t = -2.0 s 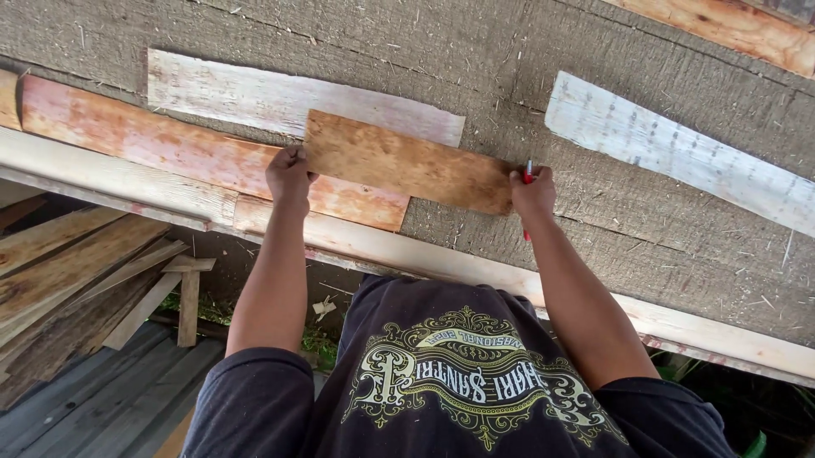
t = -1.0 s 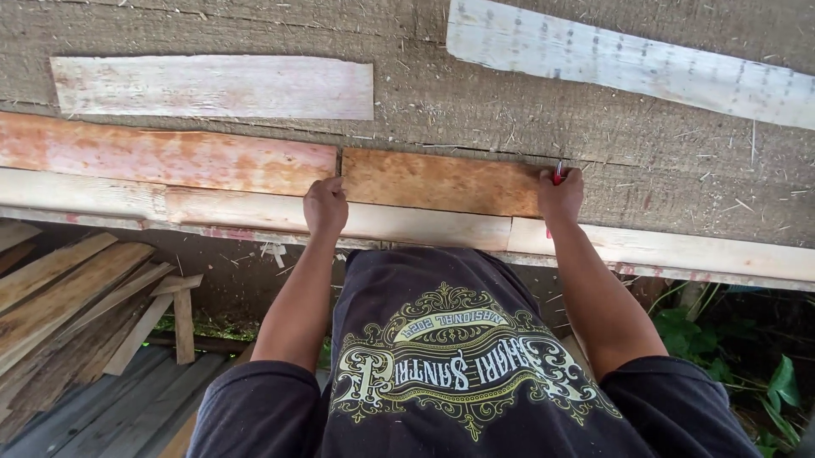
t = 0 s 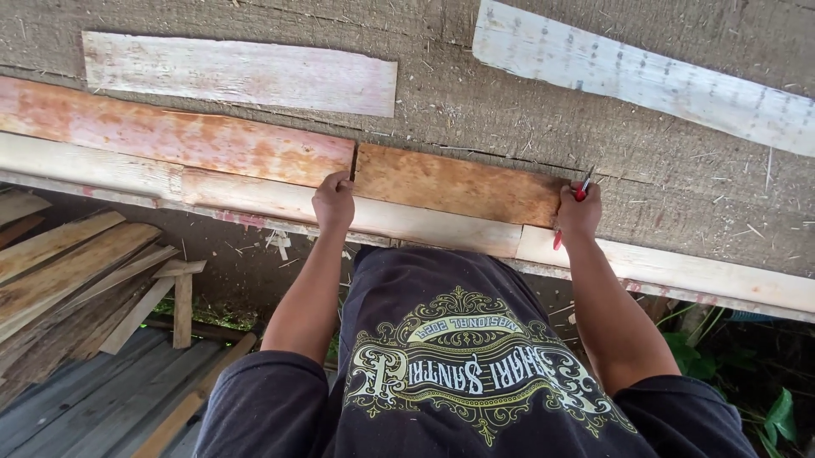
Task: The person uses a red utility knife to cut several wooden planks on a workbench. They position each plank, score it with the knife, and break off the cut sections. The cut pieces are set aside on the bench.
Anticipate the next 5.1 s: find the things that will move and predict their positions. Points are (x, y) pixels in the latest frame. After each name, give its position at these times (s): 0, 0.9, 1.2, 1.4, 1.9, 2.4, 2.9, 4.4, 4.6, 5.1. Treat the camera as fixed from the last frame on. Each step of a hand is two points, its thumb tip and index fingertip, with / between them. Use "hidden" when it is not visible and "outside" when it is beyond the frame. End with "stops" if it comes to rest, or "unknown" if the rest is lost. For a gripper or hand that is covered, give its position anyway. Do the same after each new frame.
red utility knife: (581, 195) (572, 194) (571, 194) (571, 191) (373, 156) (307, 148) (321, 133) (348, 58) (349, 63) (338, 71)
long pink-orange wood strip: (163, 135) (163, 135) (163, 135) (163, 135) (163, 135) (163, 135) (165, 138) (197, 82) (195, 68) (213, 35)
left hand: (342, 185)/(350, 176) (336, 185)/(343, 177) (338, 187)/(344, 178) (328, 188)/(333, 178) (279, 177)/(253, 165) (229, 161)/(224, 155) (219, 155)/(222, 158) (252, 103)/(257, 116) (246, 98)/(250, 104) (260, 80)/(251, 83)
right hand: (561, 188)/(569, 189) (560, 187)/(563, 186) (560, 186)/(563, 186) (558, 184)/(568, 185) (358, 169)/(365, 144) (303, 167)/(308, 137) (308, 143)/(322, 137) (344, 75)/(346, 47) (343, 84)/(355, 63) (330, 82)/(339, 68)

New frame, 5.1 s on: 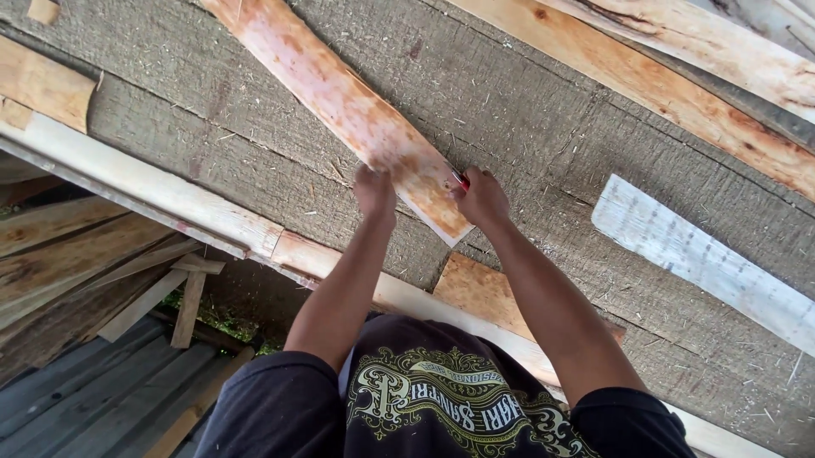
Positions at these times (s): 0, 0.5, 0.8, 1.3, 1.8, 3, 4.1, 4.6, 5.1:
red utility knife: (463, 184) (465, 190) (490, 191) (499, 201) (503, 201) (494, 204) (470, 254) (463, 231) (452, 236)
long pink-orange wood strip: (346, 104) (347, 109) (355, 114) (358, 116) (358, 116) (356, 116) (299, 138) (283, 161) (271, 174)
left hand: (387, 169)/(373, 164) (402, 192)/(393, 185) (402, 202)/(397, 198) (414, 213)/(408, 208) (410, 213)/(410, 208) (413, 214)/(422, 219) (319, 202)/(332, 204) (322, 211)/(321, 205) (296, 218)/(310, 224)
right hand: (454, 193)/(464, 181) (454, 199)/(458, 171) (480, 200)/(484, 184) (485, 211)/(484, 199) (486, 212)/(485, 199) (482, 213)/(482, 206) (447, 262)/(451, 251) (450, 240)/(456, 227) (435, 240)/(441, 231)

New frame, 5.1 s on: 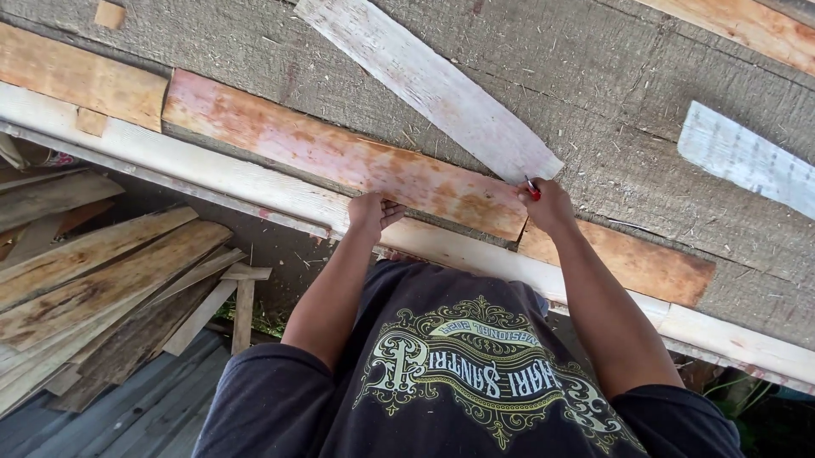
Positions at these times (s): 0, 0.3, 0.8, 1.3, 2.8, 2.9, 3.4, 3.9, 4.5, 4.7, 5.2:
red utility knife: (534, 192) (531, 196) (542, 205) (539, 218) (536, 214) (537, 215) (537, 212) (549, 217) (640, 275) (682, 293) (697, 294)
long pink-orange wood strip: (344, 156) (342, 159) (346, 159) (347, 159) (342, 163) (342, 163) (343, 162) (345, 163) (361, 170) stops
left hand: (378, 194)/(390, 199) (382, 206)/(395, 211) (403, 182)/(396, 143) (396, 185)/(396, 157) (395, 187)/(397, 157) (395, 187)/(396, 156) (395, 187)/(396, 157) (394, 189)/(396, 157) (525, 247)/(535, 206) (541, 253)/(548, 210) (530, 244)/(529, 198)
right hand: (517, 198)/(520, 190) (516, 202)/(520, 192) (524, 207)/(536, 199) (524, 217)/(534, 216) (521, 216)/(535, 204) (521, 216)/(535, 203) (522, 215)/(530, 202) (528, 214)/(537, 201) (623, 269)/(648, 265) (662, 285)/(695, 285) (674, 289)/(707, 287)

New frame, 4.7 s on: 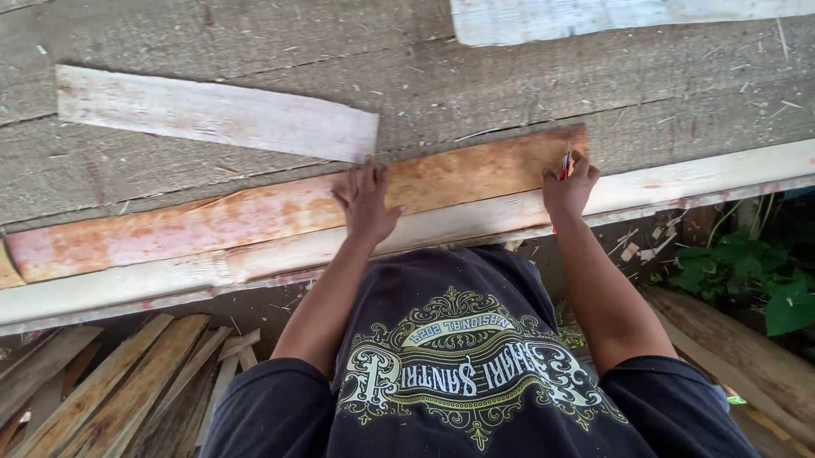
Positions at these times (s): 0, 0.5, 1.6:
red utility knife: (564, 172) (582, 163) (509, 146)
left hand: (403, 210)/(387, 167) (395, 205)/(368, 165) (331, 170)/(317, 164)
right hand: (543, 173)/(572, 157) (560, 170)/(588, 152) (491, 155)/(511, 124)

